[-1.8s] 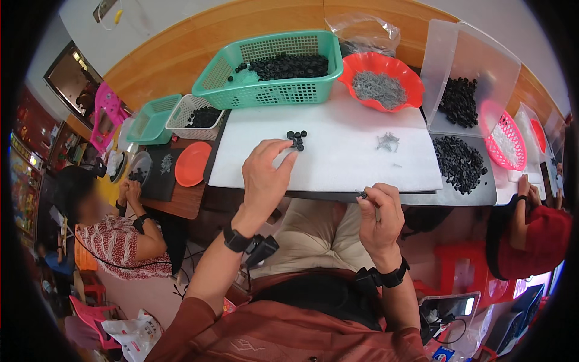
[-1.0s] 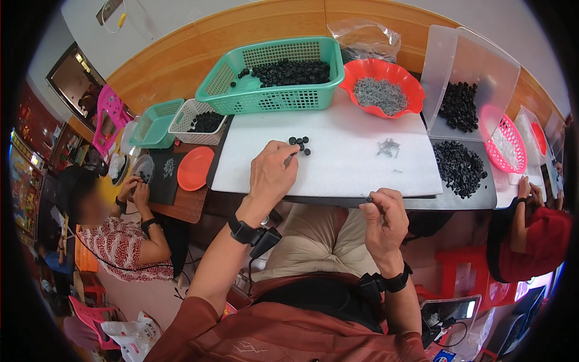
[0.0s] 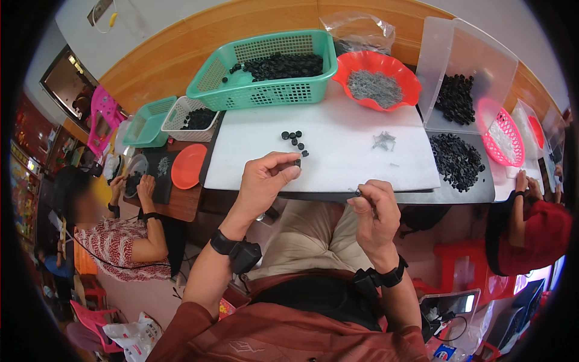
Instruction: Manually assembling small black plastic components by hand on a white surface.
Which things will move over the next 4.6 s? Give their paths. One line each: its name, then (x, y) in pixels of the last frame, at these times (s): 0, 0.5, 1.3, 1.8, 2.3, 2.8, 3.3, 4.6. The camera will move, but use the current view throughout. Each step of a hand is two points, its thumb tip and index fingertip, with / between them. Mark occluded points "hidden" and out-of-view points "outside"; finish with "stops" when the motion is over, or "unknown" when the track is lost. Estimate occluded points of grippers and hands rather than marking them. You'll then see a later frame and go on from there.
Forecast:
small black disc with grey pin: (358, 193) (340, 189) (331, 187) (333, 190) (339, 194) (342, 196) hidden hidden
round black plastic cap: (297, 163) (313, 174) (322, 182) (328, 188) (333, 192) (338, 194) (341, 197) (345, 207)
left hand: (295, 172)/(298, 159) (301, 179)/(311, 165) (309, 186)/(321, 169) (317, 190)/(329, 175) (322, 194)/(332, 180) (327, 197)/(337, 183) (330, 198)/(342, 187) (334, 208)/(343, 199)
right hand: (353, 198)/(360, 188) (336, 194)/(344, 182) (331, 193)/(335, 180) (332, 196)/(337, 184) (334, 200)/(342, 190) (338, 201)/(347, 191) (343, 203)/(350, 195) (341, 211)/(350, 198)

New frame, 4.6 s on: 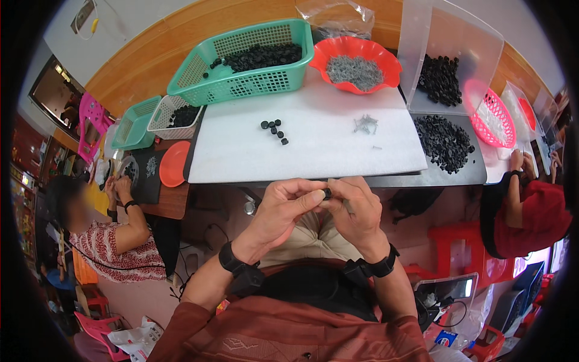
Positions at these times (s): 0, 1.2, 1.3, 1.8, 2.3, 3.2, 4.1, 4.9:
small black plastic disc: (280, 135) (280, 135) (280, 135) (280, 135) (285, 146) (294, 168) hidden hidden
small grey pin: (376, 148) (376, 148) (376, 148) (376, 148) (376, 148) (317, 172) hidden hidden
left hand: (316, 194)/(325, 185) (260, 93)/(256, 83) (263, 101)/(259, 90) (277, 143)/(285, 131) (279, 148)/(283, 138) (294, 175)/(285, 154) (309, 194)/(300, 168) (305, 187)/(310, 173)
right hand: (324, 197)/(331, 184) (335, 196)/(339, 182) (336, 195)/(340, 181) (338, 193)/(339, 182) (382, 156)/(383, 146) (324, 172)/(323, 165) (319, 186)/(314, 179) (310, 197)/(309, 179)

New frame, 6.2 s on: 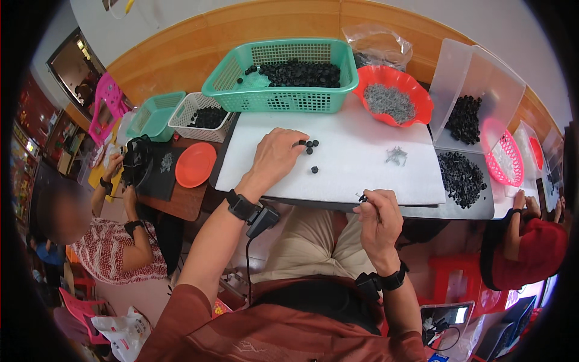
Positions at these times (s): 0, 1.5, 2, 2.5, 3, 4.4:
small black plastic disc: (363, 198) (349, 200) (347, 201) (350, 202) (354, 205) hidden
small grey pin: (358, 199) (343, 202) hidden hidden hidden hidden
round black plastic cap: (302, 142) (333, 190) (343, 197) (349, 201) (346, 197) (355, 209)
left hand: (301, 147)/(301, 138) (319, 187)/(329, 182) (326, 192)/(337, 190) (332, 195)/(342, 194) (329, 193)/(342, 192) (342, 206)/(350, 202)
right hand: (361, 202)/(365, 192) (346, 205)/(353, 193) (346, 204)/(351, 194) (349, 207)/(356, 199) (353, 209)/(360, 199) (354, 215)/(360, 205)

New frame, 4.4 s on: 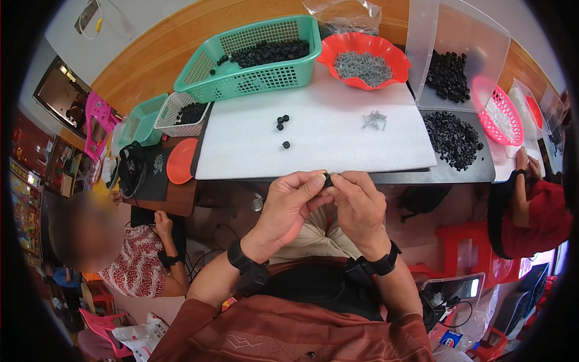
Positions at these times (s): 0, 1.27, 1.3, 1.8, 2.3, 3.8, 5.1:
round black plastic cap: (327, 180) hidden hidden hidden (327, 216) hidden hidden
left hand: (316, 179)/(326, 175) (341, 190)/(347, 188) (340, 190)/(346, 190) (336, 207)/(333, 196) (321, 216)/(318, 207) (257, 107)/(254, 100) (275, 121)/(275, 110)
right hand: (332, 187)/(334, 175) (348, 192)/(350, 190) (347, 192)/(350, 189) (335, 216)/(333, 199) (318, 223)/(321, 211) (353, 161)/(356, 155) (355, 161)/(357, 155)

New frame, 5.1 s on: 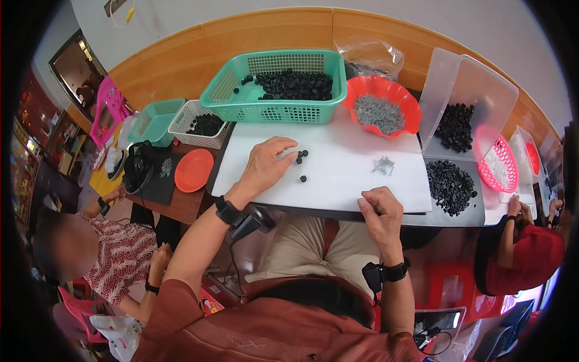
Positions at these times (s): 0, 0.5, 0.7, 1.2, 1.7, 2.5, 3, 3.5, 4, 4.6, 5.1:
left hand: (293, 154)/(294, 143) (296, 165)/(297, 156) (296, 165)/(297, 157) (298, 169)/(299, 162) (297, 167)/(298, 160) (293, 166)/(301, 149) (294, 166)/(300, 153) (294, 165)/(298, 154) (294, 165)/(297, 155) (294, 165)/(297, 154) (289, 167)/(292, 158)
right hand: (361, 201)/(363, 196) (361, 200)/(363, 196) (361, 199)/(363, 195) (361, 198)/(363, 194) (362, 197)/(363, 194) (361, 198)/(363, 194) (364, 198)/(365, 195) (450, 204)/(453, 194) (394, 221)/(398, 213) (391, 231)/(393, 227) (446, 173)/(453, 168)

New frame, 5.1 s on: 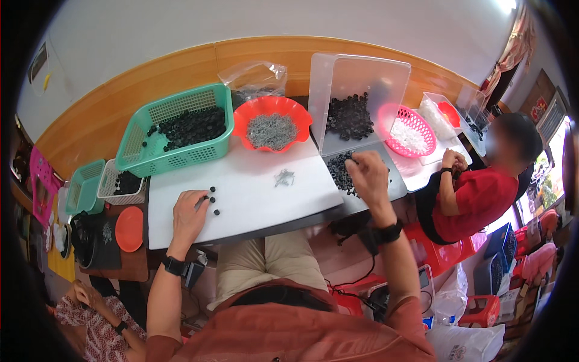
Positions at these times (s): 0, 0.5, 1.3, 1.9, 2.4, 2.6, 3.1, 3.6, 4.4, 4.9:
handful of black plastic caps: hidden hidden hidden hidden hidden hidden (353, 119) (363, 116) (246, 178) (225, 189)
left hand: (205, 202)/(205, 194) (203, 207)/(203, 198) (203, 206)/(203, 198) (203, 205)/(203, 198) (203, 205)/(203, 197) (204, 205)/(204, 197) (204, 205)/(204, 198) (206, 203)/(206, 194) (223, 207)/(219, 192) (223, 208)/(213, 189)
right hand: (349, 164)/(355, 157) (342, 141)/(362, 120) (336, 136)/(349, 119) (336, 134)/(345, 129) (338, 131)/(347, 128) (340, 126)/(351, 124) (344, 121)/(353, 120) (353, 117)/(360, 120) (243, 184)/(251, 179) (229, 194)/(236, 187)

